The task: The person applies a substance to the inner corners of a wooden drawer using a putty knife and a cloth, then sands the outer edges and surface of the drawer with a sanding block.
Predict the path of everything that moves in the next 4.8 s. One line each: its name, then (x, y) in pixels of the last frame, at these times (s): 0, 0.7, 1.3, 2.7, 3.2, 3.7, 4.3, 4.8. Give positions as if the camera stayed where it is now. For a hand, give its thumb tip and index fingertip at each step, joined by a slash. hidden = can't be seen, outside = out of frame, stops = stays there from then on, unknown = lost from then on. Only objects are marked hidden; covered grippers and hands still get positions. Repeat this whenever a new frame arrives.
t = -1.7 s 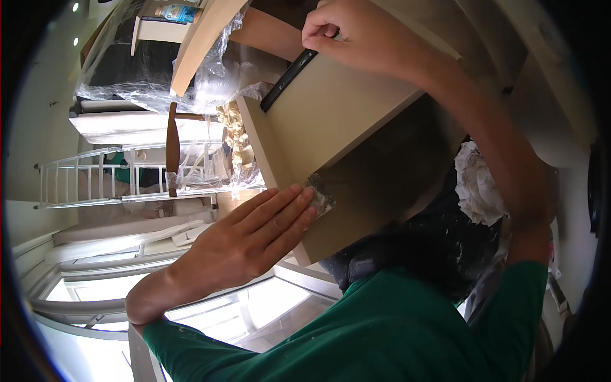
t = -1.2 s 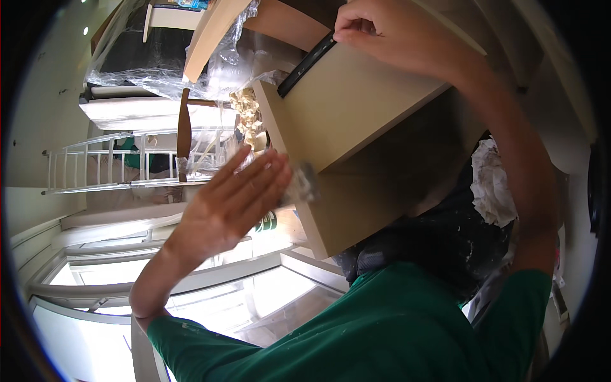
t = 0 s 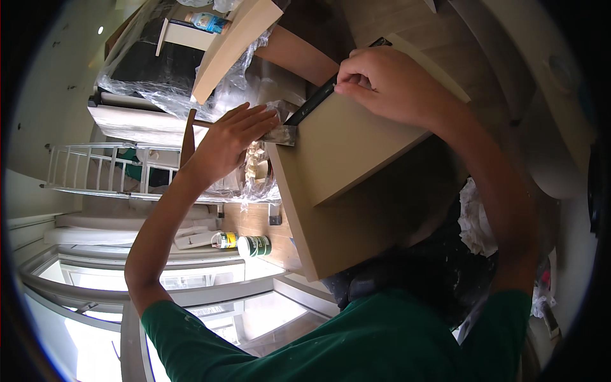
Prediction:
beige wooden drawer: (363, 162) (364, 167) (367, 167) (365, 158) (362, 164) (374, 158) (380, 152) (380, 155)
worn gray sandpaper strip: (280, 134) (254, 111) (270, 111) (300, 184) (325, 242) (329, 237) (272, 121) (279, 127)
left hand: (242, 136)/(274, 117) (224, 133)/(255, 105) (241, 139)/(273, 119) (285, 225)/(303, 212) (293, 254)/(320, 242) (308, 266)/(329, 258) (250, 135)/(272, 120) (257, 145)/(278, 130)

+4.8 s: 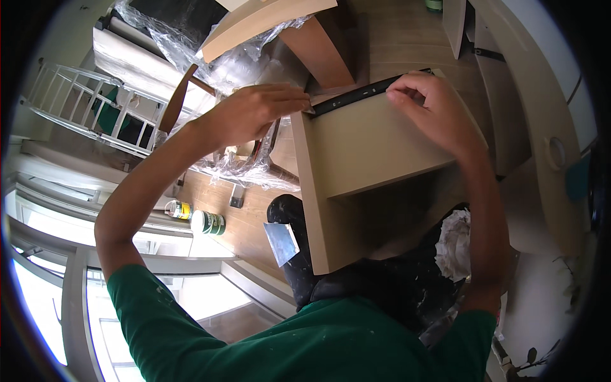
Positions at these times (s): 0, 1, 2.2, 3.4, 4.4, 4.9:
beige wooden drawer: (382, 167) (397, 159) (397, 159) (397, 159) (402, 153) (390, 140)
worn gray sandpaper strip: (307, 108) (328, 193) (279, 103) (221, 161) (313, 62) (312, 61)
crumpled white cloth: (453, 244) (453, 244) (453, 244) (453, 244) (328, 273) (305, 203)
left hand: (277, 118)/(306, 111) (293, 195)/(327, 188) (241, 195)/(253, 176) (212, 175)/(220, 165) (294, 62)/(308, 72) (291, 63)/(307, 71)
right hand: (393, 96)/(395, 96) (340, 229)/(308, 127) (318, 105)/(283, 94) (451, 209)/(461, 186) (348, 263)/(327, 248) (323, 190)/(322, 177)

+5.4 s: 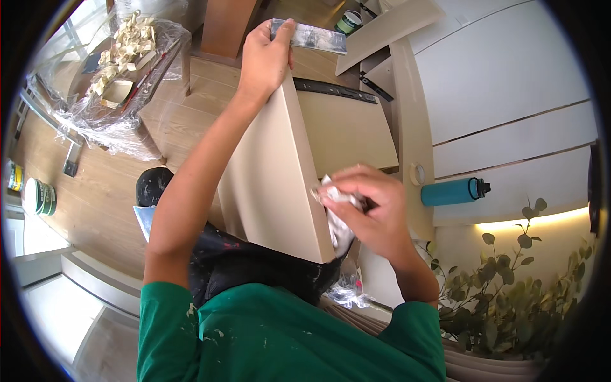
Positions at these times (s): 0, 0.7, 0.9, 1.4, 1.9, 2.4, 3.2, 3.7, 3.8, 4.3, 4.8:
beige wooden drawer: (310, 153) (314, 159) (311, 151) (311, 155) (299, 160) (299, 153) (305, 150) stops
worn gray sandpaper strip: (310, 36) (316, 41) (313, 38) (310, 36) (302, 35) (297, 34) (278, 52) (287, 54) (279, 51) (286, 51) (279, 48)
crumpled white cloth: (339, 210) (345, 231) (339, 204) (338, 215) (330, 165) (339, 178) (318, 99) (327, 123) (316, 101) (338, 261) (334, 217)
left hand: (295, 24)/(297, 40) (299, 28)/(299, 44) (296, 23)/(298, 40) (296, 23)/(298, 41) (279, 24)/(289, 39) (272, 26)/(284, 41) (261, 49)/(269, 63) stops
right hand: (330, 201)/(329, 191) (335, 210)/(334, 205) (333, 190)/(332, 182) (334, 208)/(332, 197) (314, 130)/(315, 121) (323, 147)/(324, 138) (296, 67)/(300, 58) (300, 83)/(300, 73) (295, 70)/(294, 61) (334, 237)/(321, 233) (324, 203)/(317, 193)

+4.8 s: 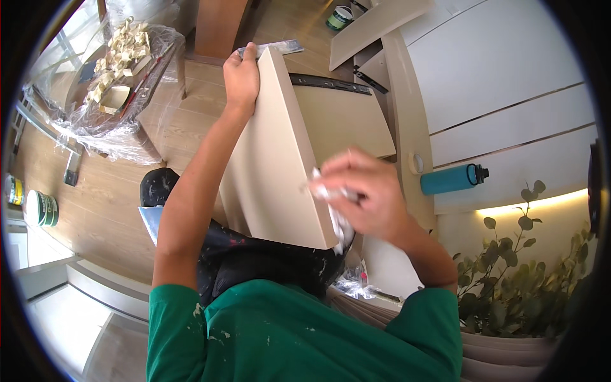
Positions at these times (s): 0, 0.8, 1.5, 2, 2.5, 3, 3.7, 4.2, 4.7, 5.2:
beige wooden drawer: (305, 148) (303, 150) (311, 145) (311, 145) (328, 145) (354, 162) (362, 145) (362, 151) (353, 154) (345, 153)
worn gray sandpaper strip: (274, 46) (274, 46) (269, 21) (375, 89) (379, 103) (390, 156) (305, 150) (314, 149) (390, 142) (372, 97)
crumpled white cloth: (336, 205) (337, 205) (356, 265) stops
left hand: (253, 46)/(262, 58) (250, 45)/(260, 56) (238, 22)/(252, 24) (366, 64)/(361, 80) (367, 79)/(360, 92) (378, 137)/(373, 133) (367, 83)/(362, 90) (363, 80)/(359, 88) (357, 78)/(355, 87) (340, 74)/(336, 72)
right hand: (325, 192)/(318, 182) (330, 193)/(327, 187) (351, 230)/(350, 211) (347, 191)/(356, 154) (314, 214)/(327, 178) (396, 167)/(386, 139) (311, 194)/(311, 158) (325, 192)/(323, 163) (375, 175)/(381, 152) (377, 149)/(400, 118)

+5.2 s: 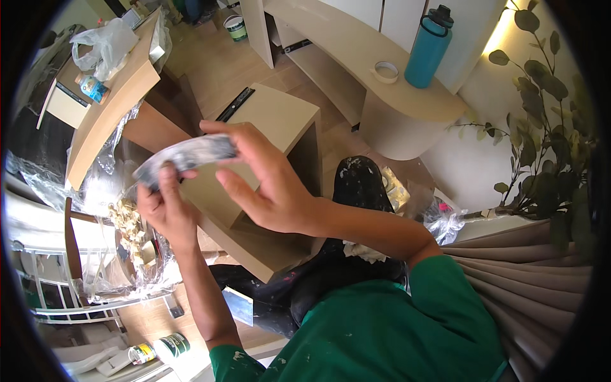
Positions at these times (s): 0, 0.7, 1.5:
worn gray sandpaper strip: (186, 155) (134, 258) (133, 142)
crumpled white cloth: (364, 252) (364, 252) (353, 247)
left hand: (161, 172)/(166, 165) (130, 279)/(140, 278) (127, 167)/(140, 153)
right hand: (224, 183)/(205, 146) (286, 183)/(257, 146) (364, 236)/(353, 228)

